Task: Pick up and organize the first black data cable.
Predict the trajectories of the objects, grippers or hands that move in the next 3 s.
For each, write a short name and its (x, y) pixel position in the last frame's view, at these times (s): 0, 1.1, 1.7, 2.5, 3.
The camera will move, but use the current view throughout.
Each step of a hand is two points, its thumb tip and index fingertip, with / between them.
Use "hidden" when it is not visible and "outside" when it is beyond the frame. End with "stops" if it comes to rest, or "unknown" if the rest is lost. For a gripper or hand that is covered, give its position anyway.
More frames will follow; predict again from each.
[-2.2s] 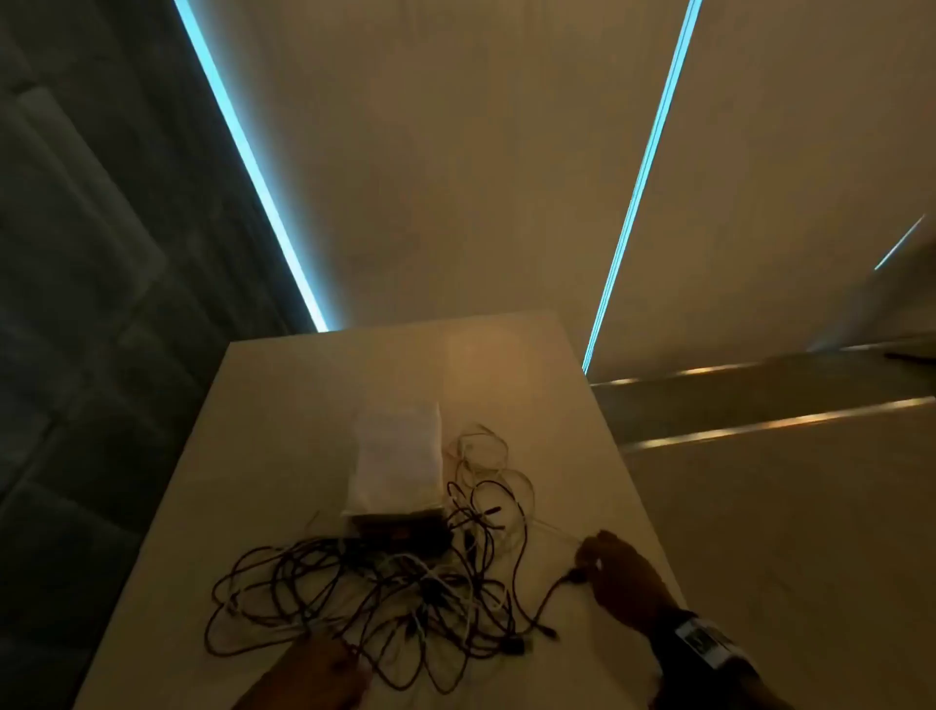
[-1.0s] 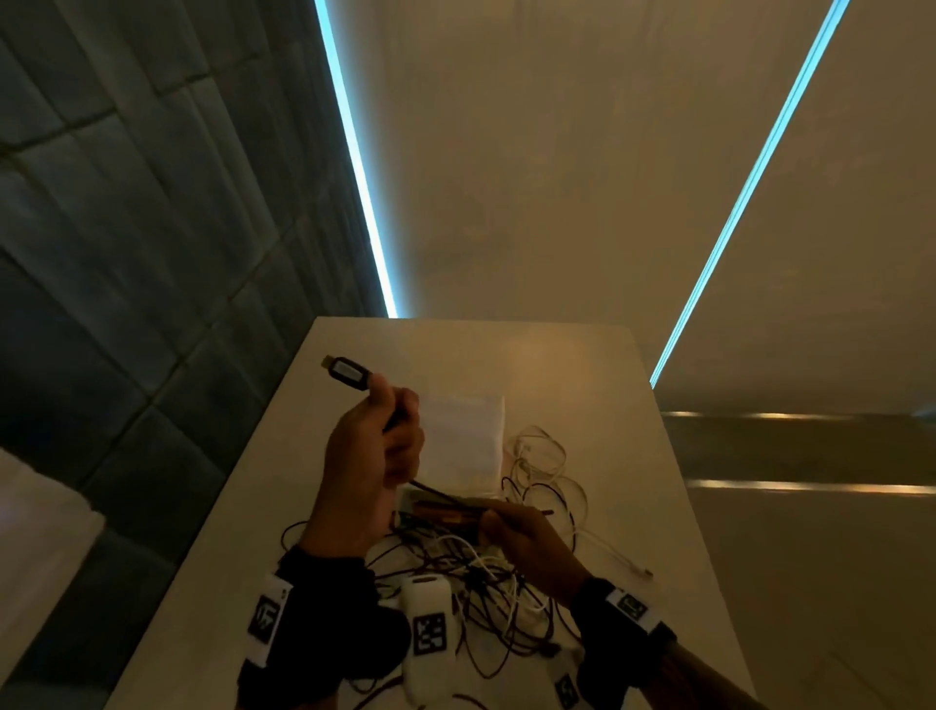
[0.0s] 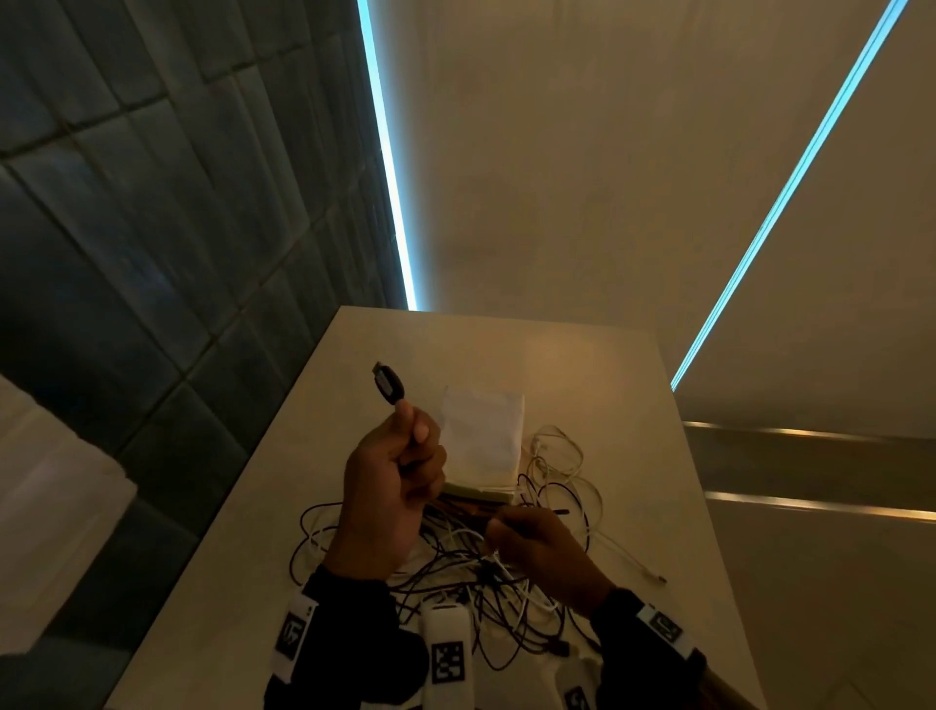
black cable with large plug: (417, 454) (410, 447) (367, 454) (396, 453) (394, 455)
left hand: (403, 403)/(422, 441) (386, 385)/(399, 428) (332, 386)/(351, 424) (378, 400)/(396, 441) (343, 392)/(356, 424)
right hand: (484, 518)/(490, 551) (446, 492)/(454, 524) (474, 525)/(471, 548) (438, 445)/(438, 457) (470, 506)/(474, 538)

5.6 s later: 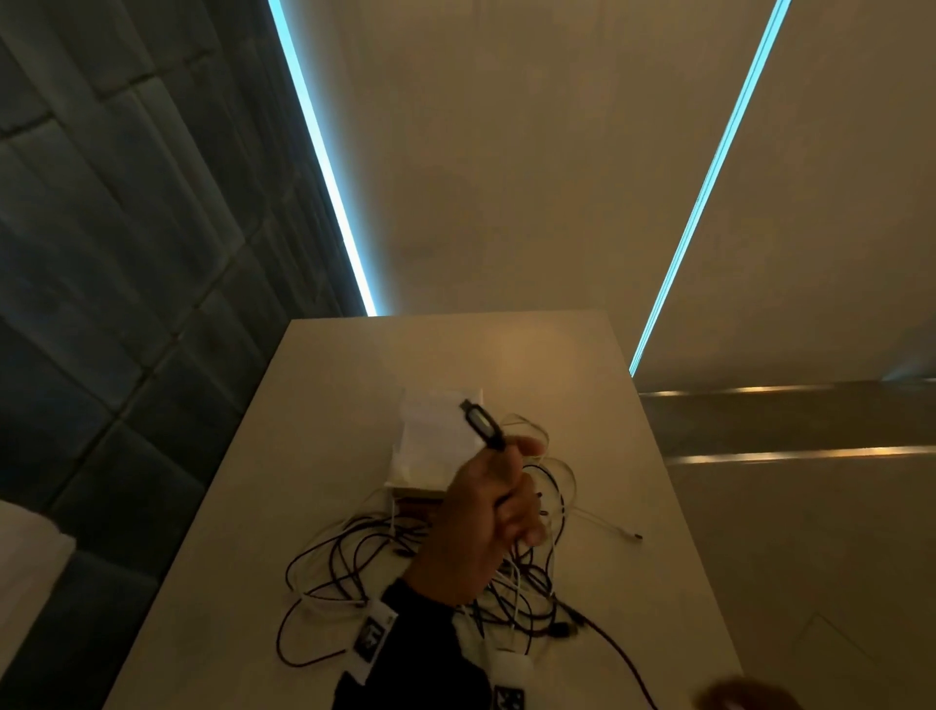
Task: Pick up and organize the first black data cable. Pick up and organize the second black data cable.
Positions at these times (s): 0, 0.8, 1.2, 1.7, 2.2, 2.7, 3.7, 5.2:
black cable with large plug: (505, 468) (472, 484) (466, 490) (444, 469) (416, 462) (405, 473) (397, 482) (368, 478)
thin black USB cable: (380, 564) (380, 564) (380, 564) (499, 541) (437, 490) (419, 522) (388, 509) (348, 482)
left hand: (520, 449)/(543, 461) (471, 445)/(484, 477) (463, 449)/(478, 484) (457, 455)/(481, 473) (442, 444)/(462, 447) (405, 426)/(424, 461) (391, 437)/(406, 468) (348, 432)/(364, 453)

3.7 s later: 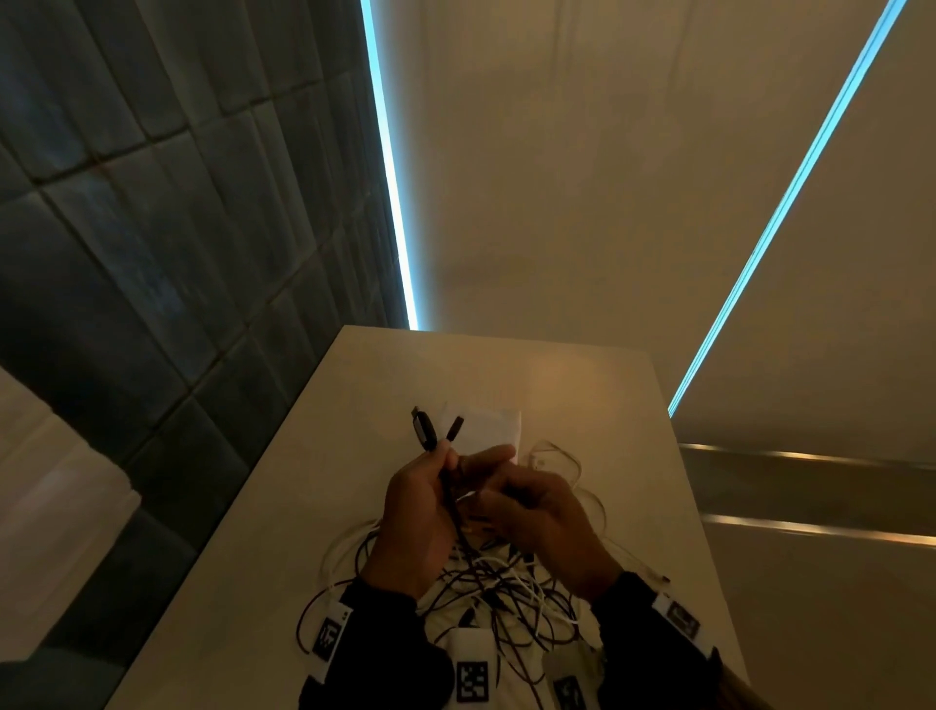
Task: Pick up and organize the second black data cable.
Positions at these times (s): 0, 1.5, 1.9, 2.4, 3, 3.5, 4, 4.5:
black cable with large plug: (446, 483) (420, 476) (413, 481) (385, 486) (398, 477) (396, 476) (384, 480) (400, 477)
thin black USB cable: (468, 490) (433, 467) (447, 466) (414, 469) (416, 446) (429, 446) (411, 455) (414, 446)
left hand: (444, 441)/(456, 470) (406, 430)/(420, 451) (408, 429)/(421, 453) (383, 432)/(397, 456) (384, 425)/(402, 450) (389, 424)/(404, 443) (374, 423)/(391, 444) (391, 421)/(406, 445)
right hand: (486, 493)/(479, 507) (445, 487)/(449, 501) (475, 526)/(478, 559) (470, 539)/(464, 560) (419, 476)/(420, 488) (464, 508)/(473, 537) (470, 524)/(476, 551) (428, 466)/(444, 474)

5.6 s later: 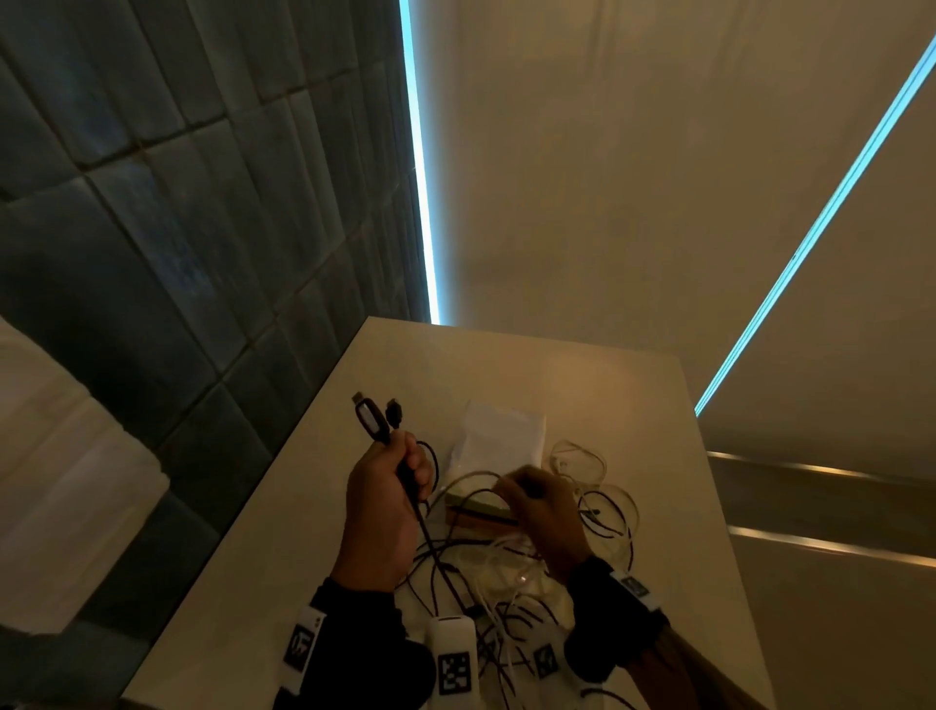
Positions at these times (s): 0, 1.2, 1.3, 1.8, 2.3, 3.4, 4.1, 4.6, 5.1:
black cable with large plug: (408, 483) (397, 482) (392, 482) (432, 484) (414, 481) (430, 477) (391, 487) (427, 490) (424, 484)
thin black USB cable: (431, 468) (424, 443) (417, 449) (453, 448) (440, 439) (457, 440) (413, 438) (443, 460) (443, 430)
left hand: (397, 433)/(412, 453) (385, 414)/(394, 441) (382, 419)/(393, 444) (423, 426)/(436, 453) (394, 416)/(407, 440) (416, 414)/(431, 441) (372, 413)/(380, 436) (424, 429)/(449, 443) (400, 404)/(404, 434)
right hand: (500, 481)/(497, 495) (483, 523)/(485, 547) (487, 507)/(489, 527) (460, 481)/(468, 490) (485, 501)/(484, 525) (477, 493)/(485, 518) (493, 521)/(495, 543) (474, 456)/(472, 465) (500, 501)/(498, 534)

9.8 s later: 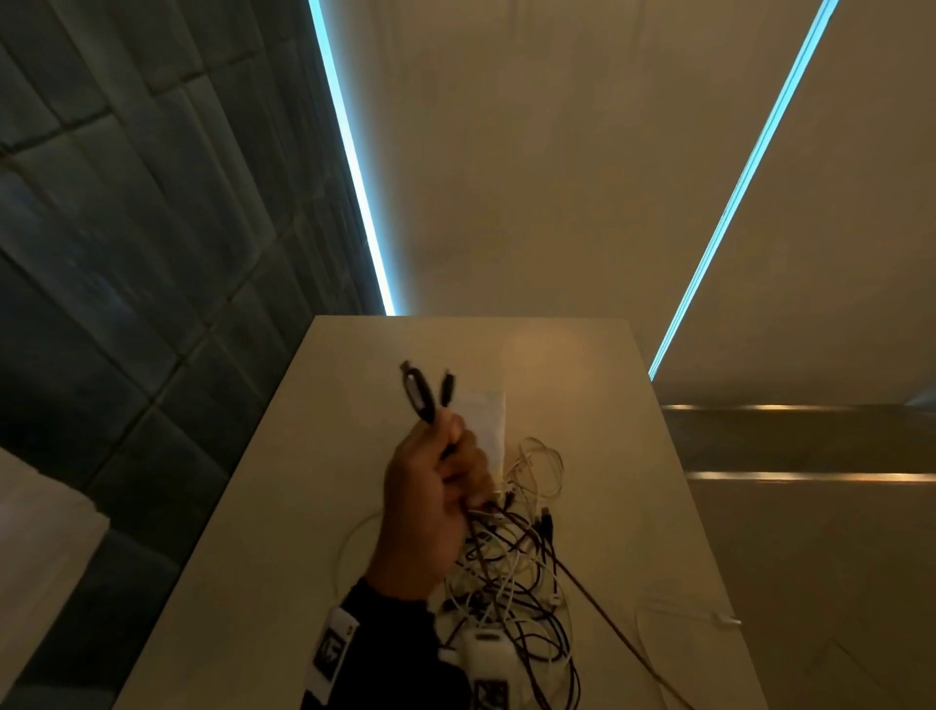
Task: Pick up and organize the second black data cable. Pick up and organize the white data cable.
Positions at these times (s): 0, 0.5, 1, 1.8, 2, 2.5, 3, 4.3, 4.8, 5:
black cable with large plug: hidden hidden hidden (511, 433) (525, 437) (492, 456) (426, 458) (420, 464) (442, 466) (447, 471)
thin black USB cable: hidden hidden hidden (526, 440) (537, 438) (499, 456) (436, 465) (427, 472) (450, 474) (453, 478)
white data cable: (643, 615) (643, 615) (643, 615) (609, 511) (572, 477) (519, 450) (480, 492) (459, 470) (465, 440) (476, 445)

